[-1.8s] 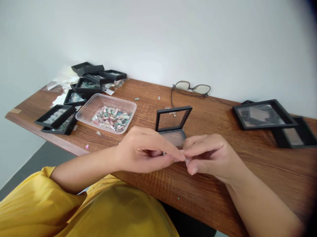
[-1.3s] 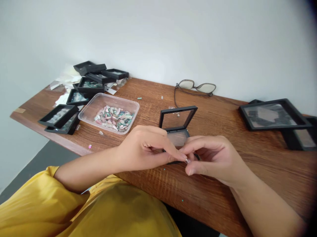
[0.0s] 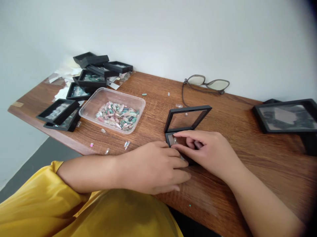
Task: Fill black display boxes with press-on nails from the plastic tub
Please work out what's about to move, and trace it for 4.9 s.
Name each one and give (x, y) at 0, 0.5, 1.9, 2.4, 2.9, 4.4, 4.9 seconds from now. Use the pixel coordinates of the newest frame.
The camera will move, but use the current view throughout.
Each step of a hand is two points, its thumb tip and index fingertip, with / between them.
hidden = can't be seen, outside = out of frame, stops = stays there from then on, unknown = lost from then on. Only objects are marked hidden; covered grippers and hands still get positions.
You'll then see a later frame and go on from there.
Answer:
clear plastic tub of press-on nails: (113, 111) (113, 111) (113, 111) (120, 113) (123, 112) (117, 110) (117, 110)
glittery press-on nail: hidden hidden hidden hidden hidden (180, 184) (181, 164)
clear adhesive tab strip: hidden hidden hidden hidden hidden (204, 173) (208, 164)
left hand: (181, 188)/(187, 175) (181, 189)/(186, 176) (120, 112)/(131, 111) (123, 107)/(137, 102) (118, 114)/(136, 105) (160, 211)/(154, 210) (164, 200)/(159, 201)
right hand: (173, 142)/(174, 138) (179, 141)/(172, 141) (182, 142)/(176, 141) (182, 143)/(176, 141) (179, 144)/(176, 142) (183, 174)/(168, 161) unknown

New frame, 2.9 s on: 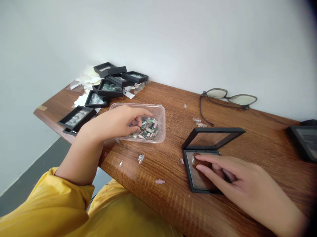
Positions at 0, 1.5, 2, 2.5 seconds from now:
glittery press-on nail: hidden (207, 218) (206, 192) (206, 172)
clear adhesive tab strip: hidden (249, 219) (247, 202) (246, 191)
left hand: (134, 125)/(152, 116) outside outside (198, 212)/(202, 212)
right hand: (201, 166)/(195, 160) (219, 214)/(196, 191) unknown

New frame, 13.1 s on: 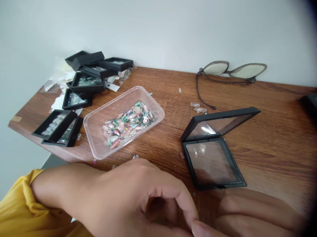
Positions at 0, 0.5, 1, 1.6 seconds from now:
left hand: outside outside/(207, 225) outside/(205, 186) (195, 220)/(197, 199)

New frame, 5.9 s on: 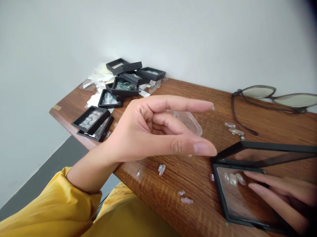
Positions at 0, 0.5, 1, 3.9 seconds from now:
left hand: (209, 149)/(219, 107) (211, 171)/(238, 124) unknown

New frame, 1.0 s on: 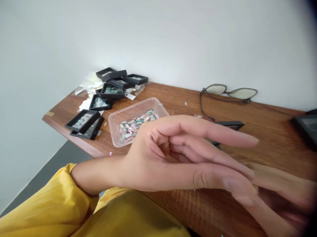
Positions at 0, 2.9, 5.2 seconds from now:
left hand: (225, 186)/(248, 141) (233, 203)/(235, 201) (223, 191)/(233, 169)
right hand: (221, 189)/(213, 168) (247, 163)/(242, 163) (225, 160)/(212, 161)

